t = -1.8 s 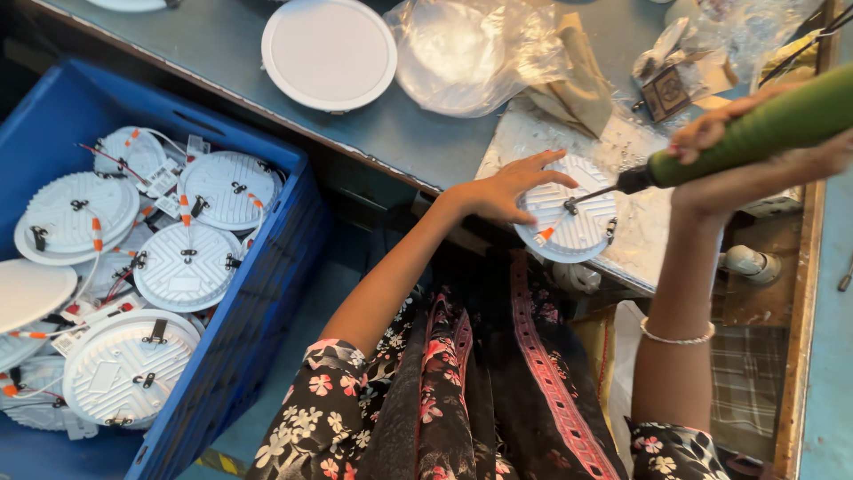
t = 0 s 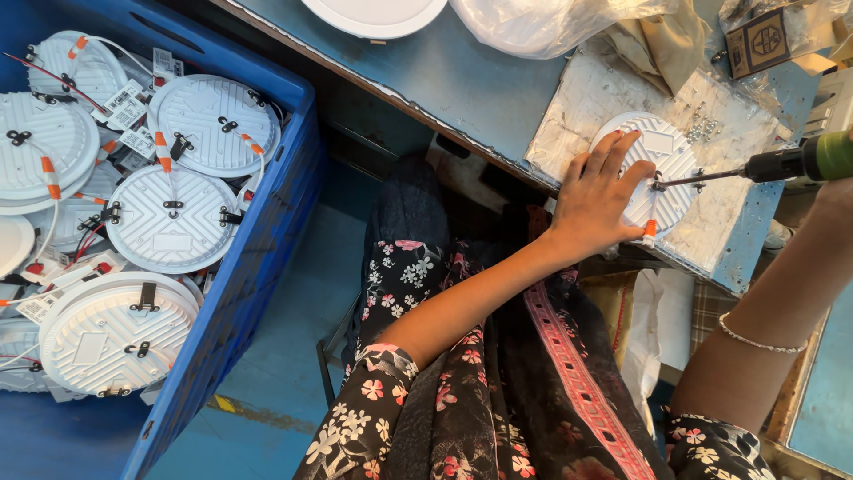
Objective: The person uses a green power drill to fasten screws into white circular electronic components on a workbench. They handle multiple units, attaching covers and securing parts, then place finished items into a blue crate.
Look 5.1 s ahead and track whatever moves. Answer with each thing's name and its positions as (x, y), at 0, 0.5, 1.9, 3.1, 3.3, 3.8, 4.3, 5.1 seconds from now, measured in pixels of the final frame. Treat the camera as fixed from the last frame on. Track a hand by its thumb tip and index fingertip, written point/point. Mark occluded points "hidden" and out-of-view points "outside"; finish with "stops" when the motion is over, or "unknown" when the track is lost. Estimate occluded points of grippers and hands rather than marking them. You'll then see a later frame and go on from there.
green electric screwdriver: (826, 157) (821, 162) outside (845, 141) outside outside outside outside
round white LED panel light: (642, 173) (646, 179) (656, 189) (657, 186) (654, 187) (662, 192) (657, 187) (649, 208)
left hand: (646, 229)/(650, 170) (648, 227)/(648, 166) (652, 202)/(659, 190) (649, 199)/(652, 188) (650, 198)/(653, 187) (656, 202)/(660, 188) (652, 160)/(677, 152) (620, 203)/(648, 175)
right hand: outside/(851, 159) outside/(848, 160) outside outside/(842, 116) outside outside outside outside

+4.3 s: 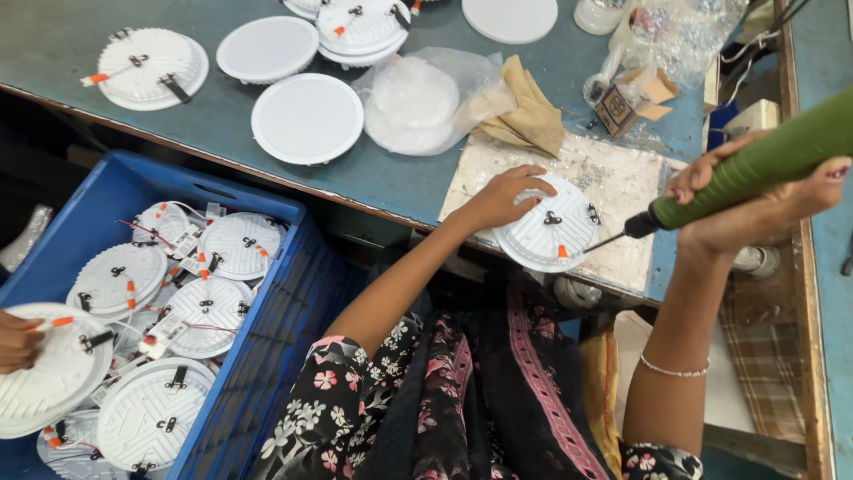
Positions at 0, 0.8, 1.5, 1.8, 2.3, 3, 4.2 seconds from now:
green electric screwdriver: (760, 164) (756, 193) outside stops
round white LED panel light: (546, 223) (520, 243) (542, 236) (539, 229) (526, 208) (519, 192) (518, 200)
white cylindrical lamp housing: hidden hidden outside outside outside outside (514, 15)
left hand: (535, 203)/(550, 193) (506, 238)/(515, 212) (503, 203)/(531, 195) (501, 216)/(519, 203) (509, 196)/(510, 177) (489, 178)/(497, 176) (535, 27)/outside
right hand: (834, 198)/(727, 175) (817, 180)/(769, 166) (532, 249)/(562, 233) (548, 236)/(556, 224) (534, 205)/(536, 197) (532, 188)/(531, 184) (530, 178)/(526, 177)

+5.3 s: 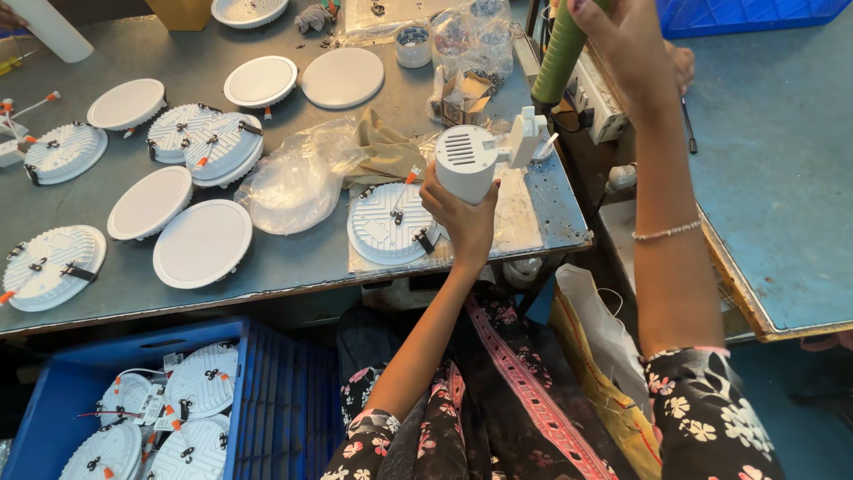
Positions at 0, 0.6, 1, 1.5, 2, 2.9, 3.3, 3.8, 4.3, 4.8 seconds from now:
green electric screwdriver: (565, 40) (641, 49) (637, 45) outside outside outside outside outside outside (539, 0)
left hand: (500, 187)/(434, 164) (519, 189)/(437, 144) (512, 196)/(446, 129) (511, 197)/(451, 137) stops
right hand: (585, 5)/outside (642, 31)/(638, 6) (699, 25)/(615, 5) outside outside outside outside outside outside outside

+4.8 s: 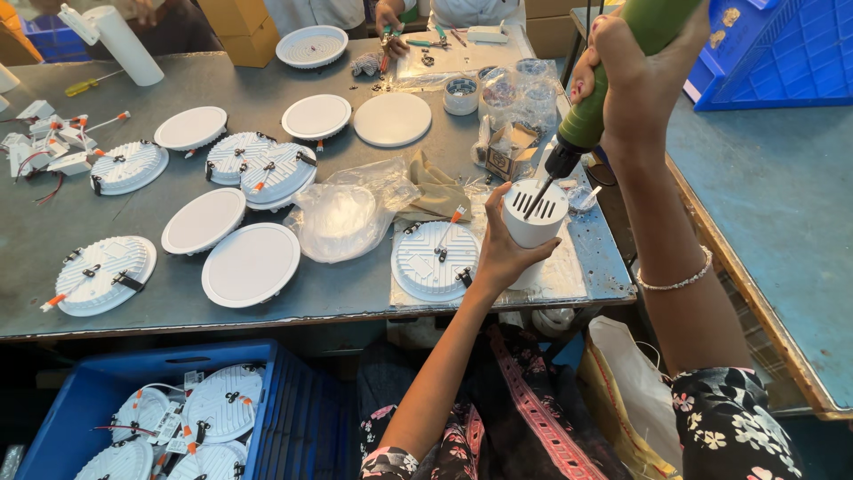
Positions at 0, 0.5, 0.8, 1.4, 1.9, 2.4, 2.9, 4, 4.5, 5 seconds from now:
green electric screwdriver: (620, 67) (605, 73) (589, 71) (590, 65) (598, 31) (603, 31) (579, 27) (722, 32) (799, 188) (828, 267)
left hand: (558, 244)/(506, 184) (558, 246)/(506, 185) (558, 246)/(506, 185) (558, 246)/(506, 186) (560, 248)/(509, 187) (562, 249)/(509, 187) (563, 252)/(512, 189) (515, 192)/(520, 186) (535, 220)/(529, 217) (484, 190)/(482, 191)
right hand: (603, 20)/(626, 10) (580, 32)/(617, 0) (561, 40)/(594, 12) (561, 32)/(593, 10) (579, 0)/outside outside (552, 5)/outside (692, 3)/outside (784, 166)/(797, 146) (828, 224)/(837, 204)

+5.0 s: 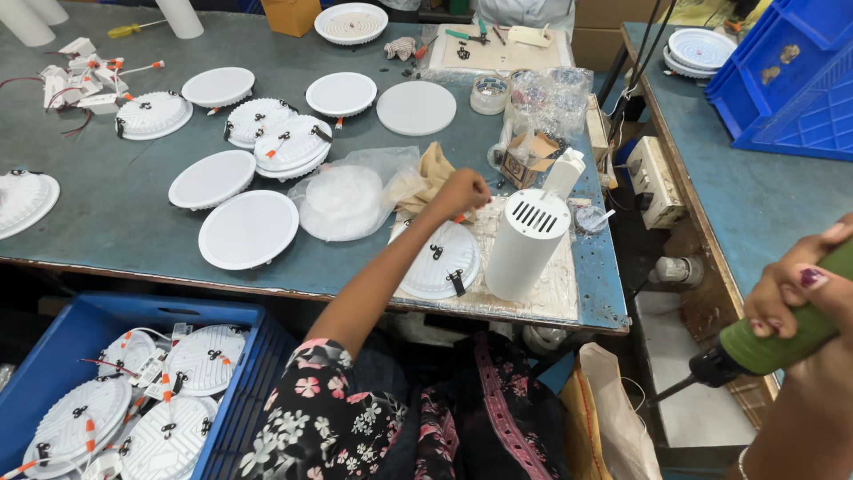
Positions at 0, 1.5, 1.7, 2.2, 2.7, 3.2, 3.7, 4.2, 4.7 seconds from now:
green electric screwdriver: (806, 320) (709, 59) (701, 51) (647, 43) (666, 42) (658, 51) (630, 38) (589, 50) (594, 44)
left hand: (488, 195)/(487, 195) (537, 137)/(546, 169) (537, 138)/(546, 167) (537, 139)/(546, 152) (538, 138)/(548, 158) (537, 138)/(545, 156) stops
right hand: (813, 277)/(825, 258) (696, 21)/outside (678, 21)/outside (625, 18)/outside (642, 21)/outside (643, 21)/outside outside (560, 16)/(587, 3) (566, 15)/(590, 6)

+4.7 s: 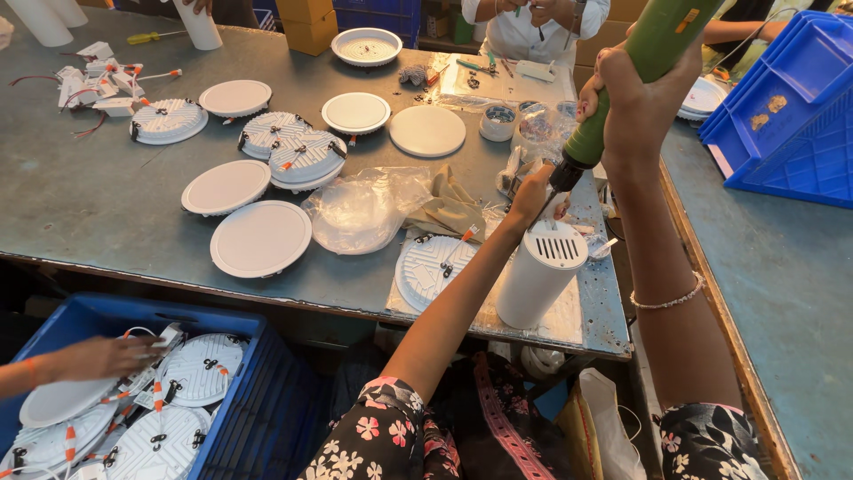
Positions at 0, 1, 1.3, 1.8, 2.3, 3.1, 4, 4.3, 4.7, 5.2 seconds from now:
green electric screwdriver: (626, 80) (635, 74) (605, 81) (660, 85) (821, 200) (638, 118) stops
white cylindrical lamp housing: (538, 280) (538, 280) (538, 280) (538, 280) (538, 280) (534, 271) (541, 255) (544, 242) (543, 272) (563, 265)
white vented cap with mounting bracket: (556, 244) (558, 242) (557, 241) (557, 235) (559, 211) (516, 196) (528, 195) (516, 188) (534, 207) (531, 213)
left hand: (553, 170)/(564, 185) (556, 165)/(568, 181) (557, 170)/(567, 174) (551, 167)/(561, 186) (550, 131)/(562, 151) (483, 167)/(499, 175) (498, 199)/(502, 208) (490, 186)/(495, 209) (518, 227)/(516, 200) (570, 294)/(551, 235)
right hand: (609, 51)/(631, 45) (598, 54)/(628, 35) (578, 54)/(609, 16) (647, 36)/(675, 17) (761, 197)/(764, 182) (514, 282)/(574, 241) (514, 255)/(569, 228) (517, 240)/(564, 221) (511, 281)/(570, 259) (526, 299)/(573, 278)

